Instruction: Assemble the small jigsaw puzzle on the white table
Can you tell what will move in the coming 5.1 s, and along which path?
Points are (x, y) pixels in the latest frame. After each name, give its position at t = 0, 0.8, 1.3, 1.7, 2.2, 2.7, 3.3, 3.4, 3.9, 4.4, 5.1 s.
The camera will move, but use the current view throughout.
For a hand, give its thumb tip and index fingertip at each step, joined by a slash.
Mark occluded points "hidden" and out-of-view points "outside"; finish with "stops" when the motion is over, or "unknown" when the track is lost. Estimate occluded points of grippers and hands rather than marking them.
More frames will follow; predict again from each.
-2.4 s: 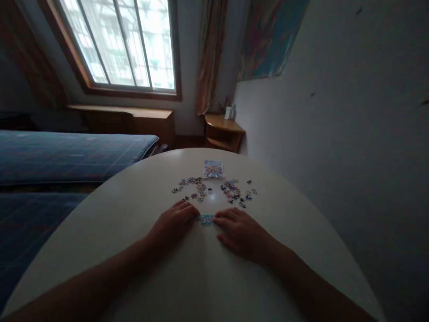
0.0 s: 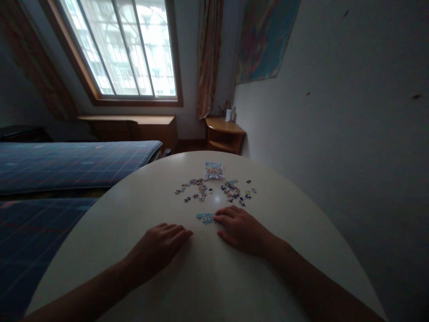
small dark blue puzzle piece: hidden (199, 239) (203, 231) (204, 222) (204, 221) hidden hidden hidden (201, 219) stops
left hand: (184, 238)/(191, 237) (198, 241)/(208, 222) (202, 235)/(204, 215) (199, 233)/(204, 218) (196, 236)/(208, 227) (194, 236)/(208, 225) (194, 233)/(206, 224) (195, 232)/(206, 225) (190, 219)/(197, 218) stops
right hand: (219, 233)/(212, 220) (207, 240)/(200, 233) (208, 233)/(207, 228) (207, 222)/(206, 218) (214, 225)/(209, 221) (215, 227)/(207, 224) (215, 231)/(207, 223) (215, 231)/(207, 222) (216, 231)/(208, 219) (215, 232)/(206, 217) (238, 185)/(234, 183)

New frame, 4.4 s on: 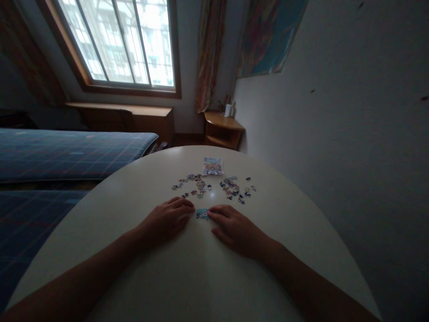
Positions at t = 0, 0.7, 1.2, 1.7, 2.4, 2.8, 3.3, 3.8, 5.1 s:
small blue and white puzzle piece: hidden hidden hidden hidden hidden (233, 178) (205, 214) (203, 211) (202, 221)
left hand: (187, 216)/(196, 213) (187, 216)/(195, 214) (187, 216)/(195, 213) (186, 216)/(195, 213) (187, 216)/(195, 214) (187, 216)/(196, 214) (198, 217)/(200, 214) (201, 214)/(203, 211) (196, 221)/(201, 222)
right hand: (213, 230)/(205, 214) (238, 181)/(233, 180) (236, 179)/(234, 178) (235, 181)/(236, 180) (237, 184)/(238, 185) (233, 181)/(232, 179) (204, 217)/(209, 218) (203, 213)/(205, 209) (212, 227)/(204, 221)

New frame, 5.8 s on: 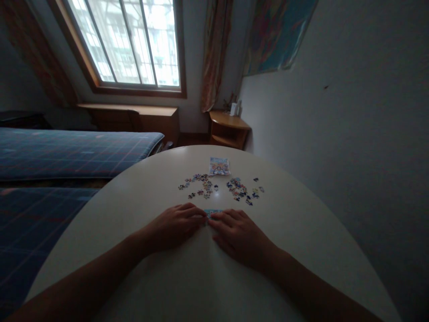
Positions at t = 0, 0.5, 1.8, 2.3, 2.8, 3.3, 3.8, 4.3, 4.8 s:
small pale patterned puzzle piece: (238, 199) (238, 199) (238, 199) (236, 201) (235, 204) (240, 203) (243, 223) (243, 231) (238, 234)
right hand: (215, 237)/(208, 224) (215, 237)/(208, 222) (212, 222)/(209, 218) (209, 197)/(207, 195) (236, 206)/(236, 207) (243, 210)/(241, 211) (251, 225)/(241, 227) (246, 229)/(250, 231) (243, 238)/(243, 235)

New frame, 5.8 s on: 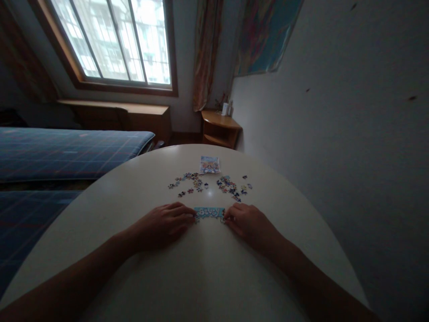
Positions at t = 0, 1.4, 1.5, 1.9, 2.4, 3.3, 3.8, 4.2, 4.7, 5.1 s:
small blue patterned puzzle piece: hidden hidden hidden hidden hidden hidden hidden (180, 187) (198, 208) (204, 216)
left hand: (186, 227)/(197, 223) (186, 227)/(197, 222) (187, 226)/(197, 222) (186, 223)/(198, 221) (185, 222)/(199, 219) (184, 191)/(188, 188) (179, 188)/(183, 185) (183, 189)/(179, 188) (196, 206)/(196, 206) (200, 213)/(201, 216)
right hand: (228, 220)/(226, 221) (224, 222)/(218, 211) (224, 222)/(218, 211) (224, 222)/(218, 211) (223, 223)/(218, 211) (222, 221)/(216, 211) (222, 221)/(216, 211) (223, 221)/(216, 211) (219, 221)/(215, 210) (207, 221)/(206, 217)

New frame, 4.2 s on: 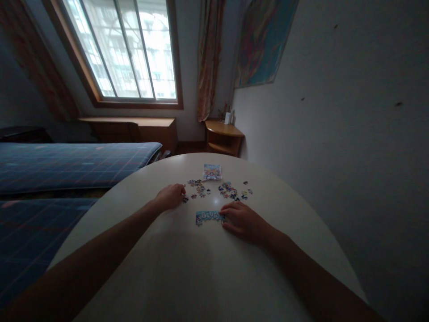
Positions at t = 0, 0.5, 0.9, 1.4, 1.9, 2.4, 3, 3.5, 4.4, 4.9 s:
small blue patterned puzzle piece: (184, 193) (201, 212) (207, 219) (209, 223) (210, 225) stops
left hand: (188, 195)/(184, 194) (200, 210)/(200, 211) (203, 217)/(204, 220) (201, 227)/(207, 221) (204, 229)/(209, 223) (206, 227)/(211, 228) stops
right hand: (224, 225)/(218, 215) (221, 224)/(217, 214) (209, 224)/(208, 220) (214, 228)/(211, 221) (213, 229)/(209, 221) (213, 228)/(211, 226) (215, 230)/(210, 230) (222, 220)/(217, 218) (229, 185)/(230, 183) (228, 185)/(229, 183)

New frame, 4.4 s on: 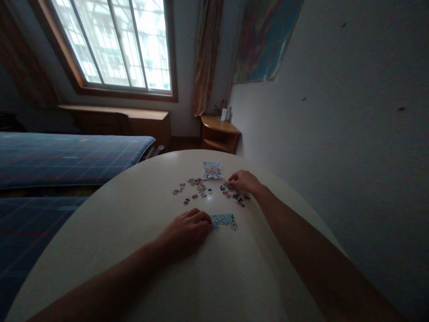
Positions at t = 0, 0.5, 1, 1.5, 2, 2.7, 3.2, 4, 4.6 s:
small multicolored puzzle piece: (230, 182) (230, 183) (228, 181) (222, 208) (218, 218) (217, 223) (216, 224) stops
right hand: (229, 184)/(230, 182) (228, 184)/(229, 181) (228, 182)/(228, 182) (225, 208)/(222, 206) (224, 217)/(219, 214) (221, 225)/(217, 223) (222, 231)/(218, 227) (224, 229)/(217, 224) (224, 229)/(219, 228)

